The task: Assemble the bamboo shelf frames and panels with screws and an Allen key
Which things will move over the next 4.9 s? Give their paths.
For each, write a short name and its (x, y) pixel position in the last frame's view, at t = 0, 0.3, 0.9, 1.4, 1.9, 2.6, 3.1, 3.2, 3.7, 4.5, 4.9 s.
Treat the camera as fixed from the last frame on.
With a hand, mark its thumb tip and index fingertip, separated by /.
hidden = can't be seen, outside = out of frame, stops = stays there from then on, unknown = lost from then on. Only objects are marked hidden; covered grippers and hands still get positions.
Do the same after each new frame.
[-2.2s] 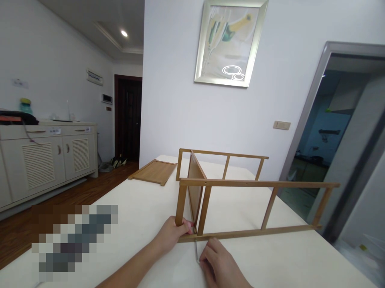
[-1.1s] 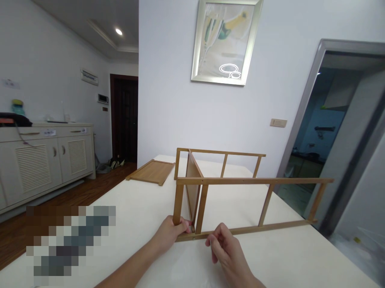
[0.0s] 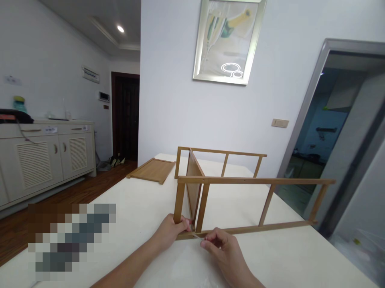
metal Allen key: (199, 238) (199, 248) (199, 244) (196, 244) (195, 243) (194, 243) (194, 244) (194, 244) (194, 243) (196, 248) (194, 248)
right hand: (201, 240)/(207, 244) (203, 236)/(207, 241) (201, 240)/(203, 247) (198, 258)/(195, 265) (197, 257)/(196, 268) (197, 258)/(198, 269) (198, 256)/(197, 269) (198, 257)/(197, 271) (198, 252)/(194, 261) (203, 253)/(202, 258) (200, 258)/(200, 267)

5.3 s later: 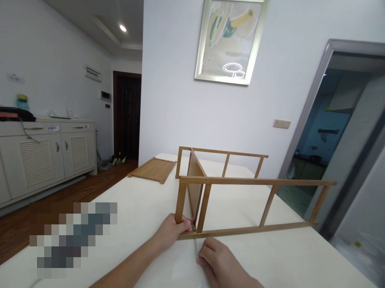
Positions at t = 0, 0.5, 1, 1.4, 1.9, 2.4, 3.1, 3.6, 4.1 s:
metal Allen key: (196, 248) (196, 249) (201, 248) (200, 253) (200, 244) (205, 247) (205, 232) (200, 235) (198, 248)
right hand: (204, 256)/(203, 267) (203, 257)/(199, 264) (206, 248)/(201, 253) (204, 259)/(207, 264) (204, 254)/(209, 254) (205, 240)/(207, 243) (212, 227)/(208, 228) (203, 238)/(201, 244) (192, 260)/(190, 255)

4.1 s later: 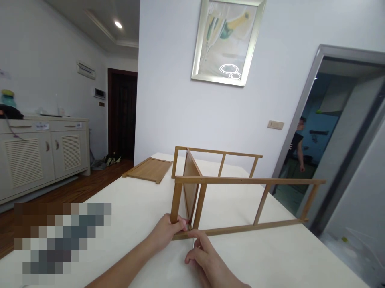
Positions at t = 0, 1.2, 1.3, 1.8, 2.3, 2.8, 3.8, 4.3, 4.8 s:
left hand: (188, 220)/(186, 231) (187, 220)/(186, 230) (187, 220)/(186, 230) (187, 219)/(187, 230) (188, 219)/(186, 230) (188, 220)/(187, 230) (187, 219)/(186, 230) (187, 217)/(187, 229) (185, 209)/(187, 225)
right hand: (187, 259)/(185, 254) (196, 254)/(192, 263) (195, 255)/(192, 263) (194, 255)/(189, 263) (194, 255)/(189, 264) (195, 252)/(190, 260) (198, 254)/(192, 261) (203, 259)/(199, 267) (196, 258)/(188, 256)

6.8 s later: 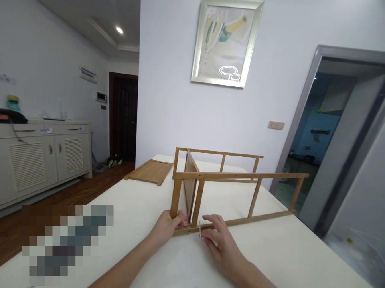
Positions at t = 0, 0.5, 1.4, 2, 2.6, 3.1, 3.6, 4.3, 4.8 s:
metal Allen key: (200, 229) (200, 230) (201, 221) (197, 235) (194, 236) stops
left hand: (187, 209)/(186, 224) (187, 209)/(185, 224) (186, 215)/(183, 217) stops
right hand: (208, 235)/(202, 238) (204, 233)/(201, 239) (207, 226)/(202, 230) (205, 242)/(197, 238) (201, 245)/(195, 242) (202, 243)/(195, 241) (204, 242)/(195, 239) (200, 243)/(191, 238) (203, 248)/(191, 243)

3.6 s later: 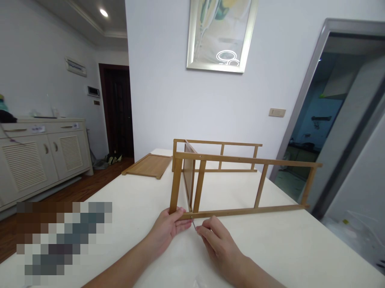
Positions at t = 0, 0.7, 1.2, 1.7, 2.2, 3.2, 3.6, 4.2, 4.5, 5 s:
right hand: (205, 232)/(195, 230) (201, 234)/(191, 229) (204, 239)/(191, 235) (203, 243)/(189, 236) (198, 239)/(197, 245) (200, 235)/(201, 241) (197, 233)/(201, 245) (196, 236)/(195, 228) (197, 239)/(193, 237) (197, 234)/(199, 241)

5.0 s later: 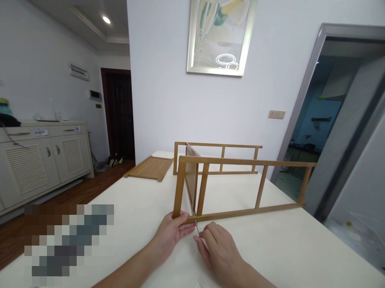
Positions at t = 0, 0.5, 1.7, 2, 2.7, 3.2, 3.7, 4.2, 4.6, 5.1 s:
right hand: (199, 236)/(201, 243) (200, 233)/(202, 244) (203, 240)/(196, 241) (200, 235)/(196, 235) (200, 240)/(197, 238) (201, 236)/(200, 243) (203, 237)/(201, 239) (203, 236)/(205, 231) (200, 238)/(206, 247) (202, 234)/(203, 247)

